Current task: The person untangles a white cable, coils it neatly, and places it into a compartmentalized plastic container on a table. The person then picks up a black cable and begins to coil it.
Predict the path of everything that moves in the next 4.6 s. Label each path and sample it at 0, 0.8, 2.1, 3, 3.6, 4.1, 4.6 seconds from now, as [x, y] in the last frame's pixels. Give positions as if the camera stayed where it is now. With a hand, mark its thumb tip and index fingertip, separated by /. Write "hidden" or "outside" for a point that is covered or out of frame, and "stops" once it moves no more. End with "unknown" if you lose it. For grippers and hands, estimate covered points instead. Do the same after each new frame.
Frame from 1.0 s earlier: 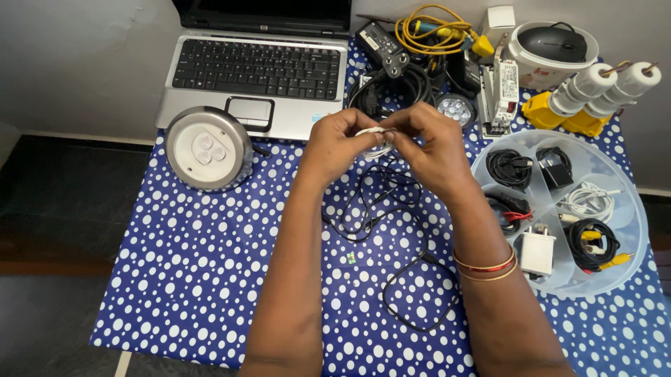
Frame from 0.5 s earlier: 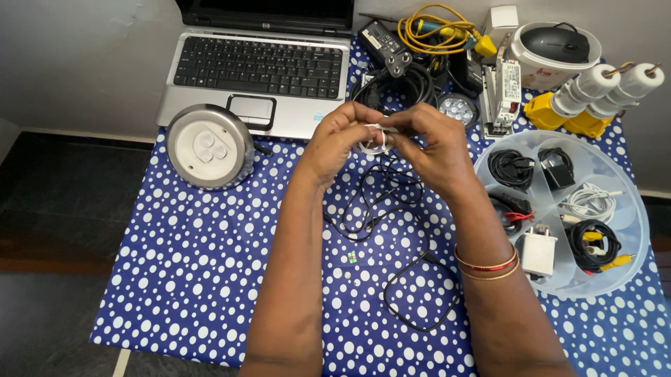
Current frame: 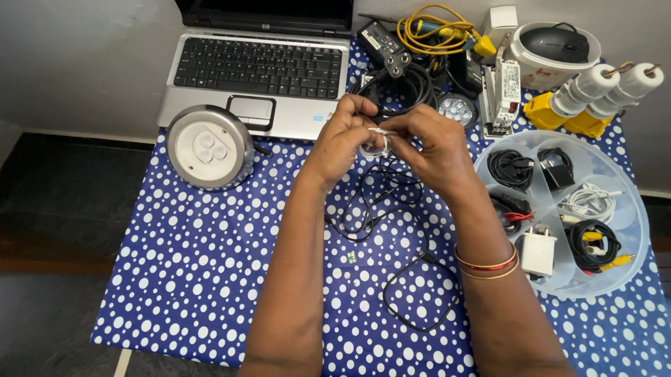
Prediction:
white coiled cable: [374, 141] [376, 146] [373, 153] [376, 140] [375, 143] [380, 150] [400, 149]
left hand: [370, 129]/[373, 111] [380, 122]/[374, 125] [373, 135]/[369, 139] [371, 129]/[374, 130] [372, 129]/[372, 134] [376, 134]/[383, 137] [398, 137]/[404, 128]
right hand: [388, 138]/[387, 126] [387, 136]/[389, 129] [387, 136]/[380, 121] [385, 137]/[392, 130] [384, 140]/[391, 127] [385, 133]/[391, 128] [408, 130]/[425, 112]

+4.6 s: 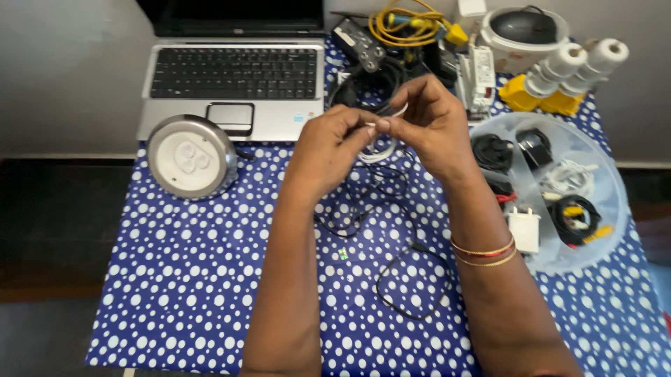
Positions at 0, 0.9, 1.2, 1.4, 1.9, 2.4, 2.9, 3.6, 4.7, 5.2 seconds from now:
white coiled cable: [377, 141] [540, 198] [575, 225] [583, 238] [592, 232] [661, 196] [623, 164] [613, 171] [617, 177] [617, 177]
left hand: [374, 129]/[379, 120] [544, 207]/[540, 193] [576, 233]/[576, 220] [584, 243]/[583, 231] [596, 232]/[600, 192] [646, 185]/[656, 166] [620, 159]/[618, 146] [590, 159]/[587, 159] [614, 160]/[606, 155] [403, 131]/[403, 126]
right hand: [383, 122]/[398, 103] [531, 194]/[537, 182] [575, 222]/[577, 216] [573, 237]/[579, 218] [623, 237]/[626, 221] outside [639, 162]/[646, 156] [625, 178]/[635, 163] [649, 172]/[658, 164] outside

